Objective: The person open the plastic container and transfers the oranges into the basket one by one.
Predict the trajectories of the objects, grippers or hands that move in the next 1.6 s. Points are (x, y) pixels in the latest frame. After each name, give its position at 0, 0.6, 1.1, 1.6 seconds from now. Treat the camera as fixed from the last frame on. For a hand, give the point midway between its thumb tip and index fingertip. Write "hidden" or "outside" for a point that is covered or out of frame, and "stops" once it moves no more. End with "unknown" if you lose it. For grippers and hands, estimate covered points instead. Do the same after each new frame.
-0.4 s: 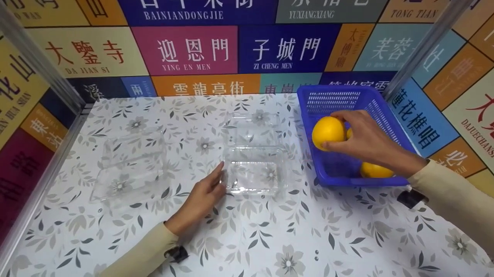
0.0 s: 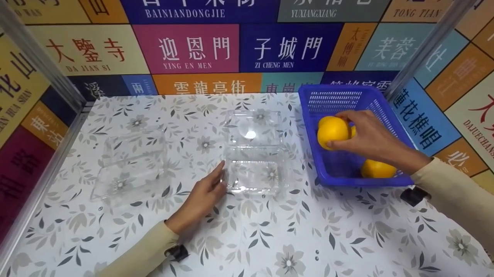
round orange: (333, 132) (333, 141) (333, 147) (332, 151)
right hand: (335, 127) (334, 133) (333, 139) (331, 144)

